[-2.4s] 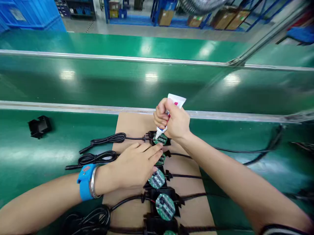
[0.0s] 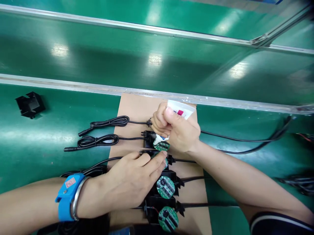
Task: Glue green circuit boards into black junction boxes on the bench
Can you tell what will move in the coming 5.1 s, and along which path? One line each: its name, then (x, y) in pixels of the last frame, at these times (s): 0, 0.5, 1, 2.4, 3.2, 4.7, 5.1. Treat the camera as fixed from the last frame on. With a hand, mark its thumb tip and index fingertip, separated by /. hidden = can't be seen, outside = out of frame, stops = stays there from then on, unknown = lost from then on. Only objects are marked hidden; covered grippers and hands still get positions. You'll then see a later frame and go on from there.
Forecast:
white glue tube: (176, 116) (193, 124) (190, 123) (201, 166) (215, 179) outside (242, 229)
left hand: (151, 180)/(165, 162) (150, 180)/(164, 162) (149, 180)/(163, 162) (146, 200)/(158, 179) (143, 197)/(155, 179) (144, 222)/(163, 205) (143, 221)/(162, 204)
right hand: (165, 107)/(169, 125) (182, 112)/(185, 133) (180, 114)/(181, 134) (195, 163)/(184, 171) (209, 175)/(198, 187) outside (237, 226)/(216, 225)

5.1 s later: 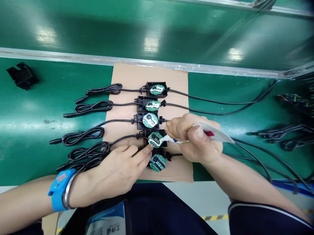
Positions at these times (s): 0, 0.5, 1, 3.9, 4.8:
white glue tube: (201, 134) (257, 170) (198, 197) (232, 74) (232, 87)
left hand: (136, 166)/(152, 154) (134, 184)/(150, 168) (139, 186)/(155, 178) (122, 155)/(126, 145) (138, 157)/(143, 154)
right hand: (196, 128)/(186, 143) (244, 158)/(215, 168) (185, 186)/(179, 185) (215, 78)/(222, 82) (186, 173)/(167, 165)

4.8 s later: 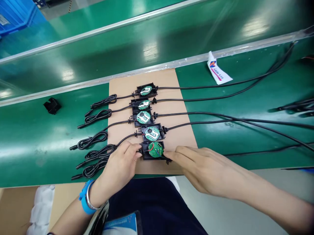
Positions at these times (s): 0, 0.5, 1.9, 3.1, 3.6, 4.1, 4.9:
left hand: (137, 152)/(141, 149) (136, 153)/(142, 149) (146, 161)/(155, 153) (138, 144)/(144, 136) (136, 135)/(134, 135) (137, 135)/(138, 135) (135, 134)/(138, 139)
right hand: (184, 162)/(165, 156) (164, 156)/(157, 152) (175, 157)/(168, 153) (175, 135)/(168, 131) (182, 140)/(165, 135) unknown

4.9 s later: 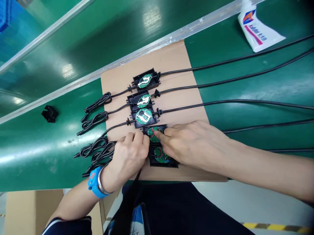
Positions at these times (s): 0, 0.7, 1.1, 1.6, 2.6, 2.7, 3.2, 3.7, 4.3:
left hand: (136, 140)/(140, 143) (150, 146)/(158, 142) (151, 145)/(159, 139) (153, 147)/(163, 135) (127, 125)/(128, 127) (127, 125)/(129, 127) (128, 124)/(131, 124) (131, 124)/(135, 122) (138, 130)/(145, 126)
right hand: (165, 140)/(163, 140) (176, 137)/(177, 141) (175, 132)/(183, 144) unknown

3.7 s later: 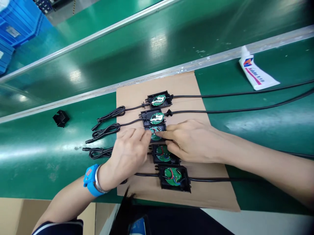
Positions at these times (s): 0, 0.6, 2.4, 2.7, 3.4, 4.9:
left hand: (144, 138)/(148, 136) (151, 144)/(158, 141) (136, 124)/(139, 122) (139, 122)/(139, 124) (140, 130)/(144, 117) (154, 129)/(157, 126)
right hand: (170, 140)/(160, 136) (170, 131)/(180, 141) (160, 121)/(160, 124) (159, 122)/(158, 126) (157, 124)/(158, 126) (170, 121)/(168, 126)

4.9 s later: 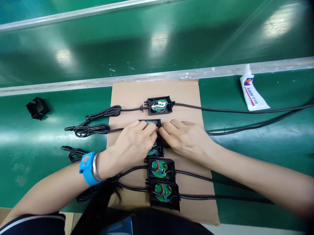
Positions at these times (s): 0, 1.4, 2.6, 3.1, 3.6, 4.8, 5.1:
left hand: (149, 138)/(153, 134) (144, 107)/(137, 110) (142, 103)/(143, 106) (133, 111)/(144, 101) (132, 108)/(145, 101) (147, 115)/(157, 112) (152, 117)/(158, 116)
right hand: (167, 131)/(163, 135) (178, 104)/(163, 108) (162, 113)/(156, 113) (162, 111)/(158, 113) (166, 114)/(153, 108) (171, 108)/(171, 116) (173, 110)/(169, 112)

